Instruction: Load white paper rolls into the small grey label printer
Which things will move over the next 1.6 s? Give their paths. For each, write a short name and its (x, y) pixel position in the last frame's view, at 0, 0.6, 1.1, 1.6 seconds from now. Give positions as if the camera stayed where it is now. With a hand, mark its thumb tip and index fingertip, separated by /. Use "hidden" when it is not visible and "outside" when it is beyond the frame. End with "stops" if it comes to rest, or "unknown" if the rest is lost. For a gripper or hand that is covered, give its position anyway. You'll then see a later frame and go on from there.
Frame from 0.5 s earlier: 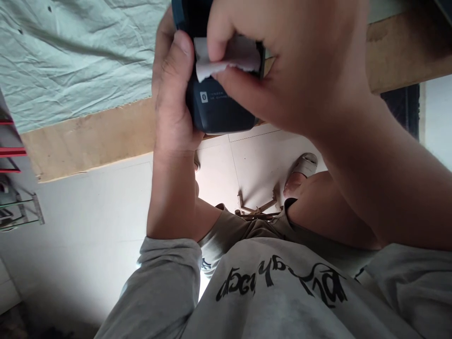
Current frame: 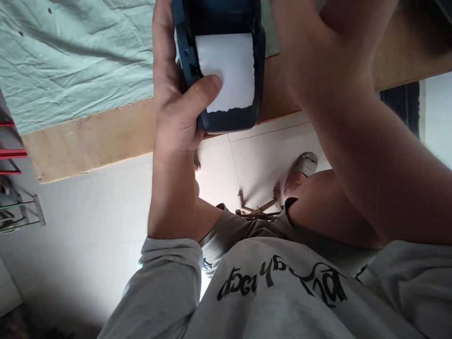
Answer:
white paper roll: (226, 68) (232, 93) (228, 96) (228, 97)
left hand: (211, 68)/outside (214, 72)/outside (202, 51)/(208, 22) (202, 51)/(213, 21)

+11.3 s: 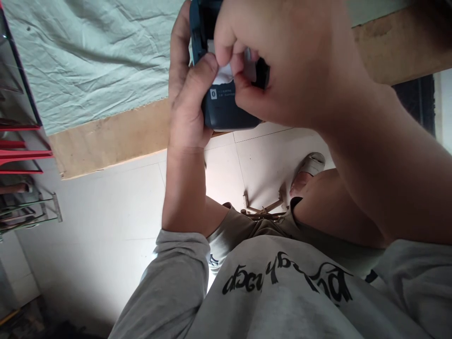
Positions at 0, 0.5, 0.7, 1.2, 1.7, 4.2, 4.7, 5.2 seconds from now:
dark grey label printer: (227, 75) (232, 62) (235, 60) (235, 54) (228, 62) (229, 78) (224, 60) (224, 62)
white paper roll: (230, 62) (237, 70) (240, 70) (244, 88) (237, 96) hidden hidden (338, 10)
left hand: (203, 45)/(193, 9) (237, 107)/outside (237, 118)/outside (236, 96)/outside (208, 57)/(214, 23) (177, 38)/(218, 39) (160, 47)/(219, 25) (175, 36)/(222, 24)

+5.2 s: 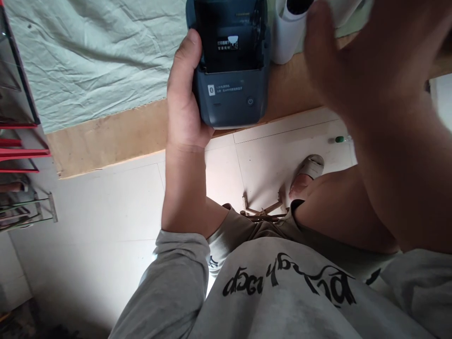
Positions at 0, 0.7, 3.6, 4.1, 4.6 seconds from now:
white paper roll: (290, 31) (290, 48) (235, 60) (241, 84) (234, 91)
left hand: (180, 35)/(228, 24) (174, 36)/(223, 30) (228, 79)/(209, 21) (227, 80)/(195, 3) (209, 50)/(218, 32)

